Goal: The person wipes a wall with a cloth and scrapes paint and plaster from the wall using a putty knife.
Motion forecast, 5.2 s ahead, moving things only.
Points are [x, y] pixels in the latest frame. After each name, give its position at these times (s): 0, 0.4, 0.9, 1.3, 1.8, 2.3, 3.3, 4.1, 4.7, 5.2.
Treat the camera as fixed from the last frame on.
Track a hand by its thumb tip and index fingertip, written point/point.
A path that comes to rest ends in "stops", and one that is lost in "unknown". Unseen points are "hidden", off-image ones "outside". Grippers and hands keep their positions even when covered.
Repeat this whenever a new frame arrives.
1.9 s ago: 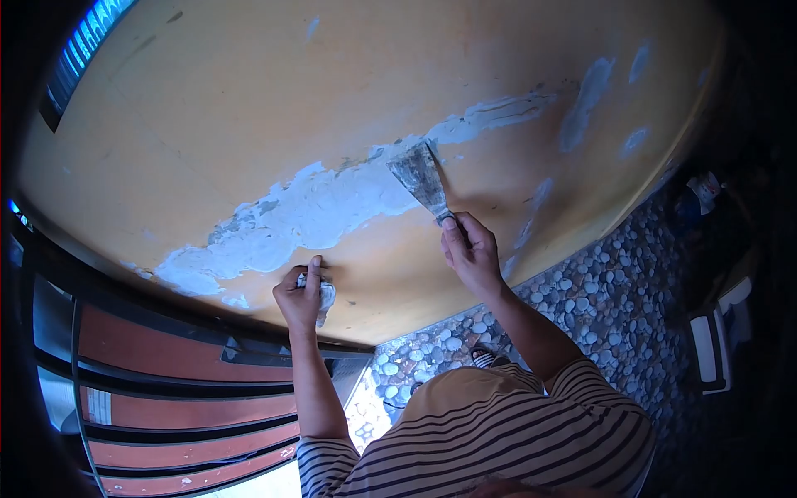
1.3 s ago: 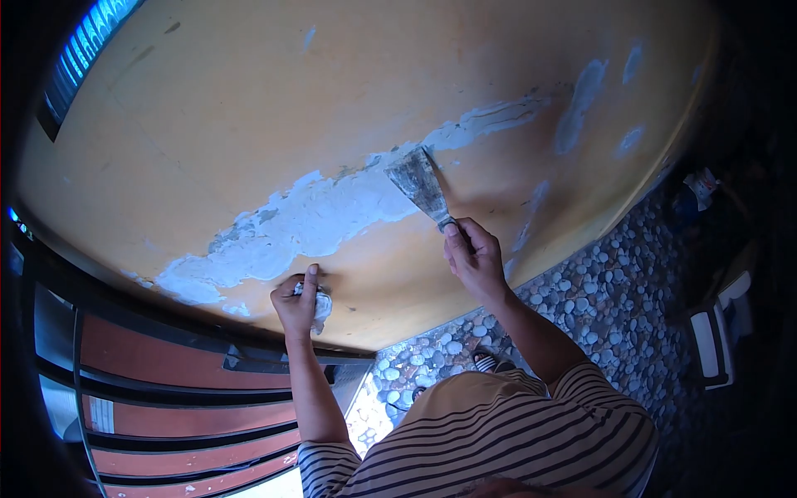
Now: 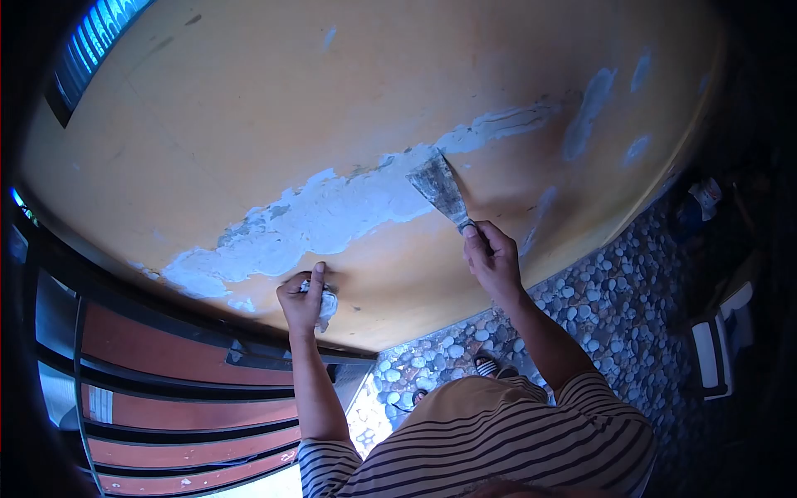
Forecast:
right hand: [464, 228]/[460, 236] [463, 226]/[459, 236] [457, 231]/[452, 238] [455, 229]/[451, 238] [462, 222]/[459, 230] [465, 225]/[465, 229] [468, 220]/[466, 227] stops

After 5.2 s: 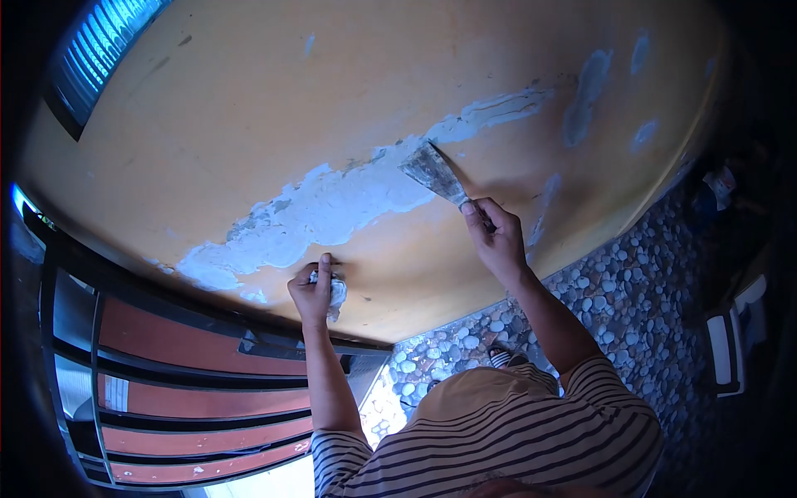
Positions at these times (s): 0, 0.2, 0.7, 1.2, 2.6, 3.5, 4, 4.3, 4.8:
metal putty knife with black handle: [445, 182] [437, 176] [441, 182] [443, 163] [475, 159] [471, 158] [472, 161] [474, 165] [486, 186]
crumpled whitish cloth: [336, 294] [346, 300] [399, 367] [431, 426] [451, 411] [454, 404] [459, 403] [461, 400] [460, 407]
left hand: [325, 256]/[332, 267] [334, 265]/[338, 278] [389, 347]/[387, 361] [417, 409]/[418, 419] [436, 394]/[436, 404] [441, 390]/[434, 399] [449, 395]/[447, 394] [458, 399]/[447, 392] [451, 400]/[448, 399]
right hand: [465, 208]/[467, 211] [461, 203]/[464, 206] [472, 206]/[466, 189] [475, 199]/[469, 184] [511, 178]/[501, 159] [505, 180]/[495, 160] [506, 181]/[496, 162] [505, 187]/[496, 167] [510, 208]/[502, 190]

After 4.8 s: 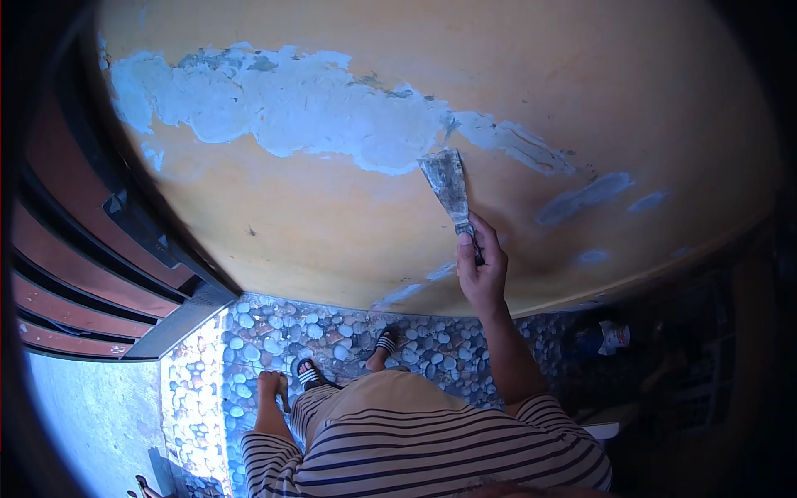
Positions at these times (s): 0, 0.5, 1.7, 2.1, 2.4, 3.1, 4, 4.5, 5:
metal putty knife with black handle: [455, 202] [439, 197] [434, 184] [431, 196] [429, 182] [407, 186] [378, 197] [367, 193] [362, 188]
right hand: [462, 236]/[465, 215] [445, 229]/[447, 212] [440, 221]/[444, 204] [436, 229]/[438, 213] [434, 221]/[437, 205] [416, 221]/[418, 206] [387, 228]/[387, 217] [373, 230]/[376, 220] [366, 225]/[364, 222]

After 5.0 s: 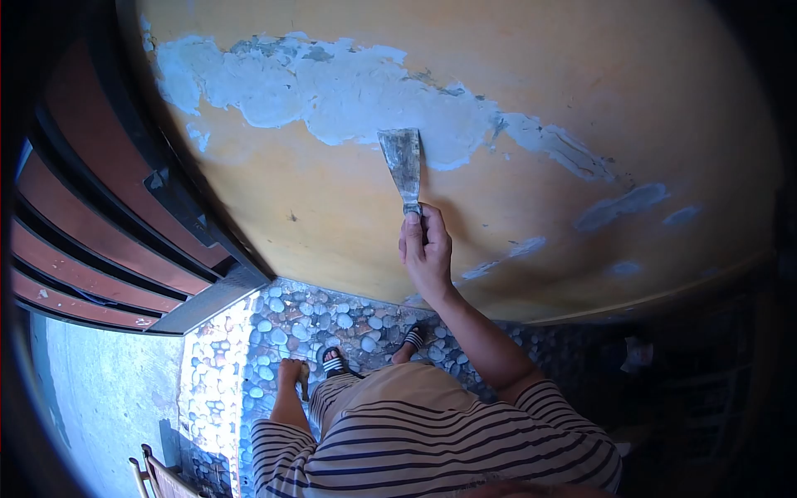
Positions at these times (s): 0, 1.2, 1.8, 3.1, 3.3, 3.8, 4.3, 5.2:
metal putty knife with black handle: [408, 181] [363, 275] [386, 290] [547, 205] [539, 193] [534, 175] [514, 160] [466, 138]
crumpled whitish cloth: [304, 378] [312, 332] [343, 295] [344, 305] [343, 310] [339, 313] [346, 311] [338, 315]
left hand: [299, 366]/[293, 362] [297, 316]/[297, 314] [327, 272]/[339, 267] [332, 280]/[340, 281] [329, 285]/[337, 286] [323, 288]/[332, 290] [333, 287]/[336, 288] [322, 291]/[325, 292]
right hand: [410, 217]/[408, 214] [384, 292]/[380, 280] [401, 312]/[399, 294] [566, 248]/[566, 239] [561, 235]/[561, 226] [560, 218]/[558, 209] [545, 208]/[541, 198] [503, 185]/[502, 171]

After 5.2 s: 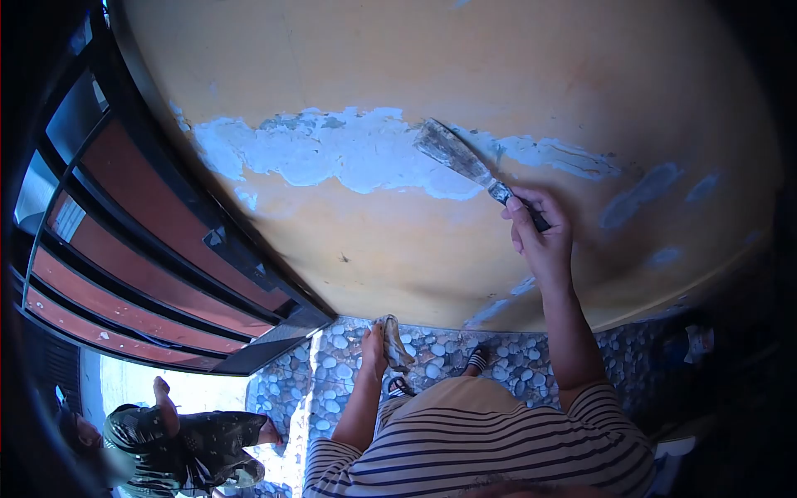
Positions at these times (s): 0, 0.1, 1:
metal putty knife with black handle: [472, 168] [454, 162] [408, 166]
crumpled whitish cloth: [395, 342] [395, 343] [365, 357]
left hand: [378, 322]/[382, 323] [379, 323]/[382, 323] [344, 336]/[348, 336]
right hand: [512, 204]/[510, 191] [497, 197]/[496, 186] [444, 196]/[445, 189]

